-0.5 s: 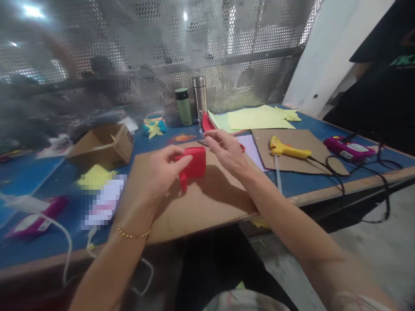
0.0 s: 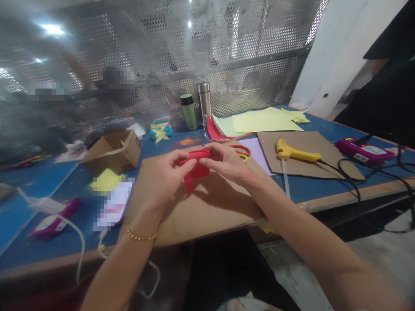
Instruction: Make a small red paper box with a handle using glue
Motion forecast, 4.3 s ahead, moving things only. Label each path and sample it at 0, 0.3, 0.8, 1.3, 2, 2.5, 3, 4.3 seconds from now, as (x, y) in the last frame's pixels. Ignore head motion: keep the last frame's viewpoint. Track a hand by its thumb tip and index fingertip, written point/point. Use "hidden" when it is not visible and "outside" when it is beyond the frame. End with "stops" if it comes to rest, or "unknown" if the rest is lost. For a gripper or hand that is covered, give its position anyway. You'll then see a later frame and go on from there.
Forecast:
red paper box with handle: (197, 166) (198, 166) (196, 166) (196, 157) (196, 159) (195, 159) stops
left hand: (198, 161)/(195, 162) (199, 160)/(195, 163) (194, 158)/(192, 159) (194, 159)/(194, 160) (200, 161)/(201, 156) (199, 164)/(205, 162) stops
right hand: (198, 161)/(198, 154) (199, 159)/(201, 156) (201, 159)/(200, 156) (202, 152)/(202, 153) (202, 156)/(202, 156) (200, 154)/(199, 157) (200, 153)/(200, 156) (202, 157)/(201, 156)

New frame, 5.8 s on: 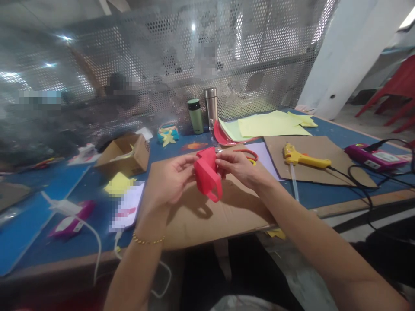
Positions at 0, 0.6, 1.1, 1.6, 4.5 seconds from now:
red paper box with handle: (207, 171) (204, 184) (203, 183) (208, 186) (205, 183)
left hand: (202, 165)/(201, 161) (212, 176)/(211, 161) (210, 176)/(207, 162) (211, 174)/(215, 165) (207, 172)/(212, 166)
right hand: (211, 162)/(211, 168) (207, 177)/(207, 183) (204, 181)/(207, 186) (205, 183)/(208, 187) (205, 182)/(203, 183)

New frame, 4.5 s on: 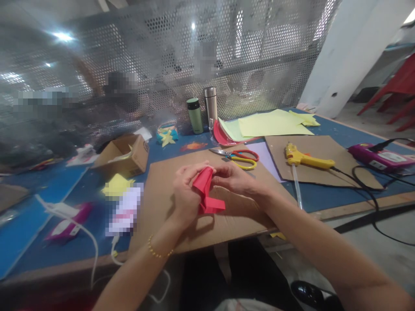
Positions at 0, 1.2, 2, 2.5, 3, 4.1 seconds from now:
red paper box with handle: (204, 186) (207, 163) (202, 172) (202, 166) stops
left hand: (206, 174)/(211, 168) (197, 161)/(204, 173) (206, 172)/(207, 162) (204, 176)/(213, 166) (208, 177)/(214, 169) (197, 178)/(201, 170)
right hand: (204, 185)/(202, 185) (213, 160)/(213, 164) (212, 164)/(204, 169) (215, 162)/(203, 161) (215, 160)/(208, 168) (213, 161)/(205, 166)

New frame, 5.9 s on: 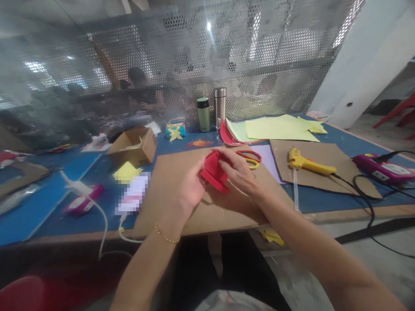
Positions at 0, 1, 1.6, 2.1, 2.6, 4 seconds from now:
red paper box with handle: (214, 170) (220, 168) (219, 174) (211, 164) (206, 158) (196, 177)
left hand: (206, 154)/(213, 160) (212, 163)/(217, 157) (205, 164)/(211, 168) (192, 178)/(190, 162) (197, 158)/(198, 155) (197, 162)/(196, 163)

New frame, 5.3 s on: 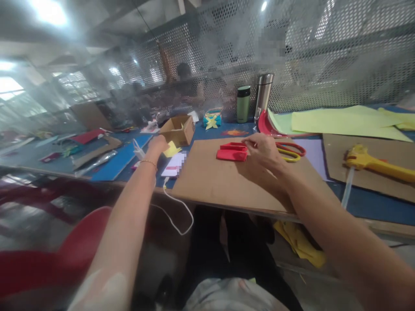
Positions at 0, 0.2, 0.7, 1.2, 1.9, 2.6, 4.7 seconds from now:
small yellow paper piece: (172, 149) (172, 150) (233, 152) (238, 145) (235, 140) (225, 142) (226, 133)
red and yellow handled scissors: (285, 151) (285, 151) (285, 151) (285, 151) (285, 151) (285, 151) (254, 154)
left hand: (171, 147)/(169, 144) (168, 146)/(166, 144) (224, 145)/(230, 150) (232, 130)/(233, 139) (232, 137)/(228, 139) (235, 142)/(231, 142) (228, 133)/(229, 133)
right hand: (246, 143)/(241, 147) (247, 142)/(241, 145) (240, 137)/(230, 149) (240, 145)/(237, 140) (238, 141)/(242, 146) (238, 152)/(234, 151) (240, 154)/(246, 157)

